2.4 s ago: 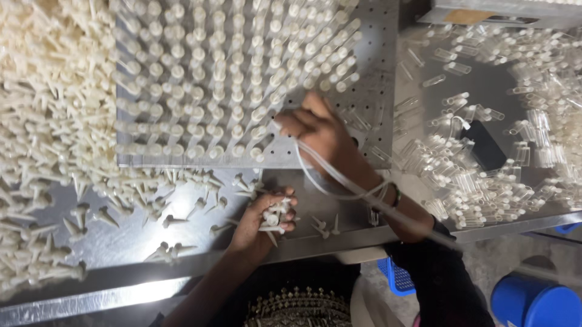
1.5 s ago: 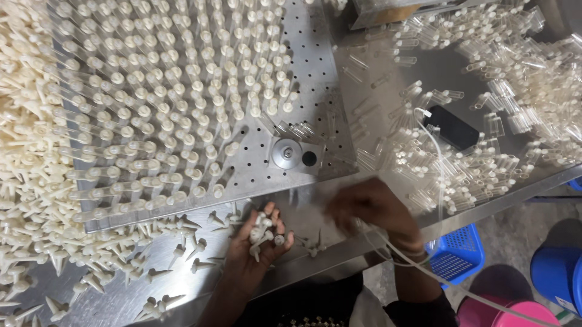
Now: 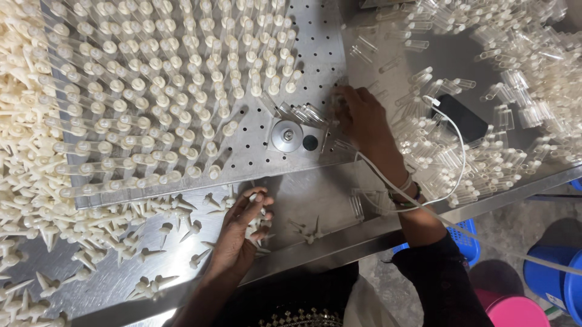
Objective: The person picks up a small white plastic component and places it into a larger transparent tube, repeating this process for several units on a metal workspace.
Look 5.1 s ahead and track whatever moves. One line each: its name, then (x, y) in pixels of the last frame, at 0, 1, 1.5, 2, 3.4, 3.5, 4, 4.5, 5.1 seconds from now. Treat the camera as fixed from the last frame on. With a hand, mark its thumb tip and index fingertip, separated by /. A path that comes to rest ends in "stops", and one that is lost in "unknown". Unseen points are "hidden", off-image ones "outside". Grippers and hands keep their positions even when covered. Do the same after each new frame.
bunch of white plastic spikes: (256, 216) (262, 210) (264, 209) (267, 214) (263, 227) (266, 224) (253, 218) (264, 222) (279, 236)
clear plastic tube: (340, 107) (330, 149) (321, 145) (306, 161) (227, 152) stops
clear plastic tube: hidden hidden hidden hidden hidden (315, 115) (321, 145) (301, 170) (290, 222)
white plastic spike: hidden (273, 196) (278, 195) (277, 195) (222, 153) stops
white plastic spike: hidden hidden hidden hidden (258, 205) (261, 201) (262, 202) (278, 205) (283, 225)
left hand: (259, 198)/(264, 191) (281, 203)/(284, 199) (286, 205)/(283, 196) (273, 210)/(286, 193) (265, 213)/(278, 203) (265, 210)/(278, 200) (273, 209)/(267, 195) (277, 218)/(284, 204) (282, 238)/(293, 213)
right hand: (341, 111)/(336, 91) (327, 154)/(327, 144) (324, 149)/(322, 140) (314, 161)/(314, 149) (318, 120)/(302, 107) (326, 111)/(319, 99) (330, 143)/(324, 134) (311, 165)/(311, 159) (303, 216)/(300, 211)

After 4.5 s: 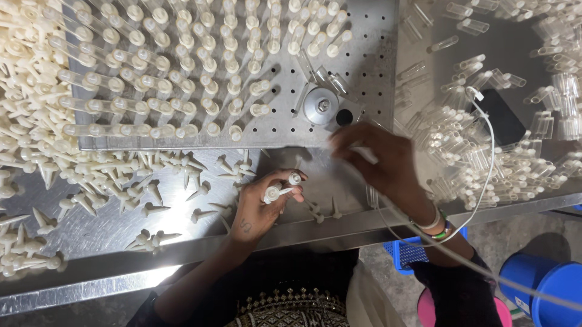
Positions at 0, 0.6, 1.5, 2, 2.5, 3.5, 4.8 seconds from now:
bunch of white plastic spikes: (275, 193) (288, 210) hidden hidden hidden hidden hidden
bunch of white plastic spikes: hidden hidden hidden hidden (24, 225) (278, 185) (260, 206)
clear plastic tube: (333, 145) (305, 199) (240, 128) (260, 127) stops
clear plastic tube: hidden hidden hidden (348, 81) (363, 112) (311, 174) (281, 62)
white plastic spike: (295, 179) (300, 199) (236, 127) (256, 129) stops
white plastic spike: hidden hidden hidden hidden hidden (300, 176) (276, 67)
left hand: (289, 191)/(298, 178) (291, 213)/(306, 189) (28, 121)/outside unknown
right hand: (340, 142)/(342, 134) (318, 194)/(317, 188) (274, 129)/(249, 117) (358, 81)/(355, 69) (376, 110)/(376, 96) (311, 181)/(313, 170) (333, 83)/(322, 71)

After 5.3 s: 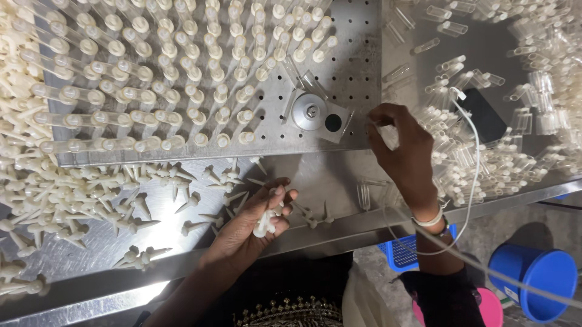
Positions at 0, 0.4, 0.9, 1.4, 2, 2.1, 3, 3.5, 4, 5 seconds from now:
bunch of white plastic spikes: (268, 221) (266, 223) (268, 207) (265, 205) (261, 213) (258, 212) (273, 202) (272, 198) (263, 193) (272, 200)
clear plastic tube: (375, 124) (332, 124) (300, 187) (295, 173) (265, 94) stops
clear plastic tube: hidden hidden hidden hidden hidden (308, 81) (331, 124) (297, 176) (293, 132) (268, 118)
white plastic spike: hidden hidden (289, 191) (284, 179) (258, 98) stops
white plastic spike: hidden hidden hidden hidden hidden hidden (282, 188) (289, 181) (282, 132) (260, 119)
left hand: (275, 194)/(286, 187) (275, 194)/(284, 188) (278, 203)/(287, 191) (275, 195)/(279, 185) (265, 192)/(277, 181) (261, 189)/(277, 178) (289, 193)/(293, 193) (283, 197)/(292, 183) (275, 180)/(278, 173) (283, 198)/(287, 187)
right hand: (366, 127)/(372, 111) (333, 140)/(332, 123) (317, 183)/(309, 174) (315, 163)/(303, 162) (306, 82)/(285, 72) (329, 74)/(306, 68) (335, 138)/(334, 123) (312, 181)/(303, 176) (301, 140)/(295, 136) (385, 112)/(384, 101)

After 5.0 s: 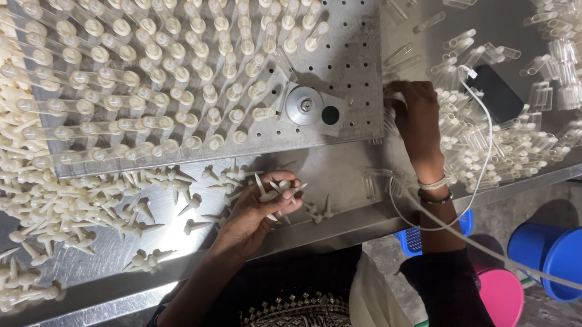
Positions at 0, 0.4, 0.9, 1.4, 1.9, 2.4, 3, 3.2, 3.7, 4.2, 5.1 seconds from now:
metal dispenser with dark round pad: (312, 108) (312, 108) (312, 108) (312, 108) (312, 108) (311, 104) (336, 111) (338, 115) stops
bunch of white plastic spikes: (276, 195) (271, 191) (266, 185) (263, 190) (80, 220) hidden hidden hidden hidden hidden hidden
bunch of white plastic spikes: hidden hidden hidden hidden hidden hidden hidden outside outside outside (197, 233)
clear plastic tube: (389, 102) (370, 95) (331, 115) (295, 179) (297, 138) (256, 142) stops
white plastic spike: hidden hidden (287, 181) (287, 182) (286, 136) (254, 142) stops
left hand: (286, 193)/(291, 182) (282, 185)/(287, 176) (291, 190)/(284, 177) (283, 187)/(277, 173) (112, 194)/(107, 189) (10, 135)/outside outside outside outside outside (203, 233)/(194, 198)
right hand: (393, 98)/(391, 86) (371, 100)/(370, 87) (331, 130)/(331, 112) (305, 179)/(297, 173) (306, 146)/(298, 141) (287, 161)/(289, 127) (340, 140)/(359, 93) (373, 115)/(396, 75) (356, 41)/outside (367, 46)/(376, 29) (349, 69)/(356, 55)

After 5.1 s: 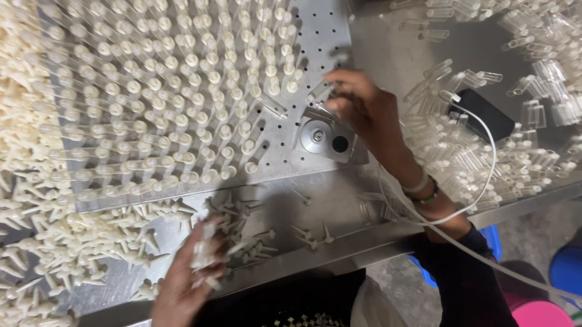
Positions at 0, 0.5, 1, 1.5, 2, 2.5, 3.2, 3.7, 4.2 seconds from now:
bunch of white plastic spikes: (207, 256) (288, 210) (291, 206) (293, 222) (290, 220) (291, 220) (295, 213) (286, 220) (283, 213)
clear plastic tube: (322, 93) (338, 144) (314, 184) (337, 8) hidden hidden hidden hidden hidden
clear plastic tube: hidden hidden hidden hidden hidden (359, 124) (318, 182) (350, 62) hidden
white plastic spike: hidden (301, 198) (307, 191) (323, 9) hidden hidden hidden hidden hidden
white plastic spike: hidden hidden hidden hidden (284, 203) (287, 199) (309, 189) (334, 64) hidden
left hand: (212, 256)/(204, 225) (299, 214)/(304, 206) (297, 210)/(310, 198) (294, 203)/(303, 205) (294, 204)/(302, 202) (298, 204)/(309, 214) (298, 209)/(312, 188) (293, 192)/(305, 196) (295, 195)/(299, 192)
right hand: (331, 99)/(335, 86) (341, 156)/(338, 140) (325, 194)/(319, 188) (348, 36)/(340, 33) unknown

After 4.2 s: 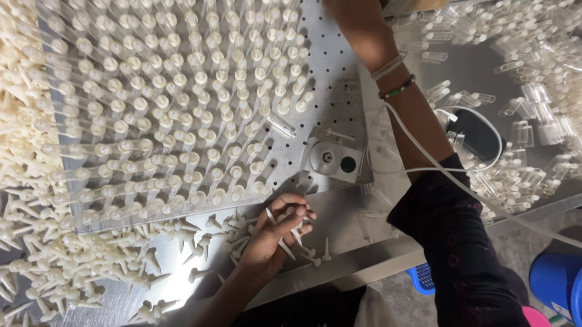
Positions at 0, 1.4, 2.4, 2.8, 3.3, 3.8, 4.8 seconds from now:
bunch of white plastic spikes: (286, 227) (287, 221) (297, 230) (298, 232) (282, 226) (280, 226) (285, 224)
clear plastic tube: hidden (364, 164) (327, 208) (324, 215) (349, 35) hidden hidden
white plastic spike: hidden (295, 200) (316, 213) (315, 217) (334, 37) hidden hidden
left hand: (299, 210)/(303, 206) (303, 206)/(308, 194) (308, 226)/(317, 214) (305, 231)/(314, 214) (297, 212)/(305, 207) (289, 205)/(306, 206) (298, 207)/(309, 198)
right hand: outside/(336, 5) (366, 173)/(362, 165) (331, 213)/(331, 203) (330, 213)/(322, 211) (350, 37)/(344, 32) (338, 37)/(337, 15) (392, 163)/(399, 144)

